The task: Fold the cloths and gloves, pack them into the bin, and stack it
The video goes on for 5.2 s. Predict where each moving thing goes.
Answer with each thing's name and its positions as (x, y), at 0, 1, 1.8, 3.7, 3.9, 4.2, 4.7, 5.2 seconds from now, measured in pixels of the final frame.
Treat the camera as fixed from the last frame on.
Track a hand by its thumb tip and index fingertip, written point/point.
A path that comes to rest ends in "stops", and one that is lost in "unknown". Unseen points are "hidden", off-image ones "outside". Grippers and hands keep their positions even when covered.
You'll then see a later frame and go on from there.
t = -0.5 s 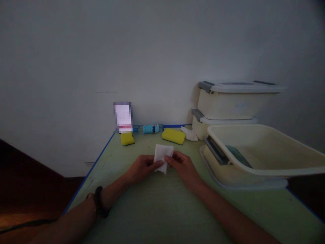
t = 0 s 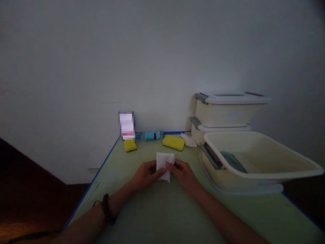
folded white cloth: (165, 165) (215, 135) (206, 146) (189, 168) (206, 166) (238, 160) stops
open cream plastic bin: (256, 161) (256, 161) (197, 167) (177, 172) (167, 171) (165, 171) (196, 160) (186, 153)
left hand: (165, 169)/(165, 169) (203, 132)/(198, 136) (160, 151)/(163, 143) (162, 144)/(164, 145) (158, 143)/(160, 145) (151, 146)/(151, 150) (169, 137)/(172, 134) (158, 130)/(165, 131)
right hand: (167, 164)/(164, 165) (226, 132)/(218, 131) (214, 139)/(205, 134) (189, 157)/(187, 159) unknown

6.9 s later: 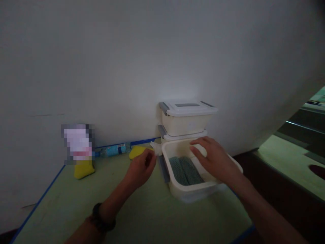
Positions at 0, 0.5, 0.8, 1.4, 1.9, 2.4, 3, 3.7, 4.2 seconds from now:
white glove: (156, 148) (156, 148) (156, 148) (148, 145) (124, 169) (121, 186) (117, 195) (121, 189) (125, 193)
large yellow sponge: (138, 152) (138, 152) (138, 152) (135, 157) (134, 161) (140, 160) stops
left hand: (155, 157)/(153, 159) (115, 171)/(116, 175) (119, 169)/(119, 174) (118, 169)/(119, 168) (119, 181)/(124, 167) (115, 178)/(116, 172) (114, 174)/(114, 182) (108, 171)/(111, 175) (105, 169)/(113, 173)
right hand: (194, 148)/(191, 145) (138, 166)/(134, 161) (150, 158)/(152, 151) (143, 163)/(148, 150) (128, 178)/(130, 162) (123, 180)/(122, 175) (117, 183)/(119, 185) (134, 176)/(131, 177) (121, 183)/(121, 188)

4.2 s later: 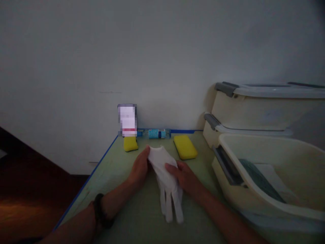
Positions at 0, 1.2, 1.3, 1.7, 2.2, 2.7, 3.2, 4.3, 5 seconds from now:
white glove: (166, 176) (162, 182) (162, 183) (161, 185) (161, 185) (161, 185) (161, 186) (162, 194) (160, 185)
left hand: (149, 147)/(154, 153) (160, 158)/(159, 153) (159, 159)/(160, 150) (156, 159)/(159, 160) (157, 160)/(160, 159) (158, 159)/(159, 158) (159, 160)/(161, 158) (159, 159)/(155, 170) (161, 163)/(162, 156)
right hand: (165, 164)/(163, 169) (171, 166)/(171, 153) (173, 167)/(172, 149) (175, 164)/(168, 161) (175, 164)/(167, 159) (173, 164)/(167, 160) (171, 164)/(167, 161) (168, 167)/(169, 166) (169, 170)/(170, 159)

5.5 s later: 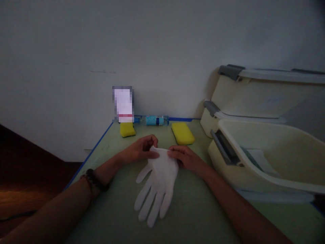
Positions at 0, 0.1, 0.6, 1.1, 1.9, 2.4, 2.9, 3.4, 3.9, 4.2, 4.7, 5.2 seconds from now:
white glove: (160, 178) (157, 174) (164, 164) (149, 163) (153, 159) (153, 160) (153, 160) (153, 160) (154, 159) (153, 158) (150, 151) (150, 149)
left hand: (159, 155)/(155, 148) (159, 153)/(155, 145) (168, 167)/(169, 153) (156, 159)/(153, 155) (157, 168)/(166, 152) (158, 169)/(163, 151) (158, 171)/(162, 152) (158, 170)/(162, 152) (158, 169)/(162, 151) (159, 167)/(161, 150) (156, 158)/(155, 144) (156, 154)/(154, 142)
right hand: (168, 155)/(171, 160) (167, 153)/(169, 157) (173, 149)/(175, 147) (172, 147)/(176, 152) (168, 153)/(165, 150) (168, 155)/(166, 147) (171, 151)/(168, 150) (174, 154)/(168, 146) (173, 149)/(168, 148) (178, 147)/(171, 142) (164, 157)/(166, 155) (164, 152)/(165, 148)

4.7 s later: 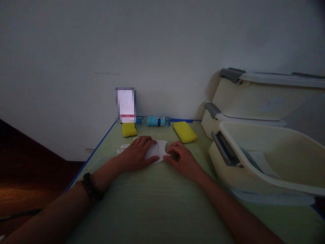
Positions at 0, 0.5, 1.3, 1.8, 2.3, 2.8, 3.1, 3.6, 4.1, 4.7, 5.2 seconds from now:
white glove: (151, 151) (152, 150) (156, 152) (164, 179) (161, 168) (162, 167) (163, 164) (160, 160) (162, 149) (166, 148) (166, 147)
left hand: (157, 158)/(157, 144) (157, 154)/(155, 142) (158, 156)/(156, 145) (157, 150)/(159, 144) (156, 141)/(155, 139) (158, 145)/(155, 138) (158, 141)/(154, 142) (151, 142)/(150, 133) (150, 149)/(157, 143) (157, 164)/(161, 154) (155, 159)/(159, 155)
right hand: (165, 157)/(167, 155) (165, 153)/(166, 148) (173, 145)/(172, 147) (171, 151)/(171, 147) (168, 150)/(169, 144) (167, 152)/(167, 150) (170, 146)/(168, 149) (173, 152)/(170, 144) (166, 159)/(165, 153) (171, 155)/(170, 157) (170, 155)/(166, 151)

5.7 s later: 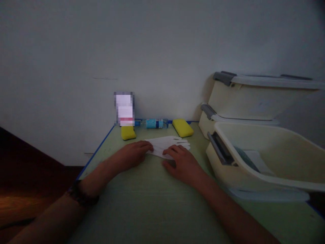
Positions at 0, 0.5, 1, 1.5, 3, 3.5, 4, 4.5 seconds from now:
white glove: (166, 146) (166, 146) (167, 148) (165, 152) (169, 157) (169, 161) (168, 161) (170, 169)
left hand: (143, 154)/(153, 151) (149, 149)/(152, 149) (154, 163)/(156, 156) (154, 157)/(154, 157) (154, 148)/(154, 149) (153, 150)/(155, 145) (155, 149)/(155, 149) (158, 151)/(154, 142)
right hand: (165, 162)/(162, 155) (167, 152)/(164, 154) (167, 156)/(166, 158) (168, 159)/(167, 162) (176, 153)/(177, 155) (176, 156)/(175, 156) (171, 156)/(173, 155) (174, 169)/(178, 170)

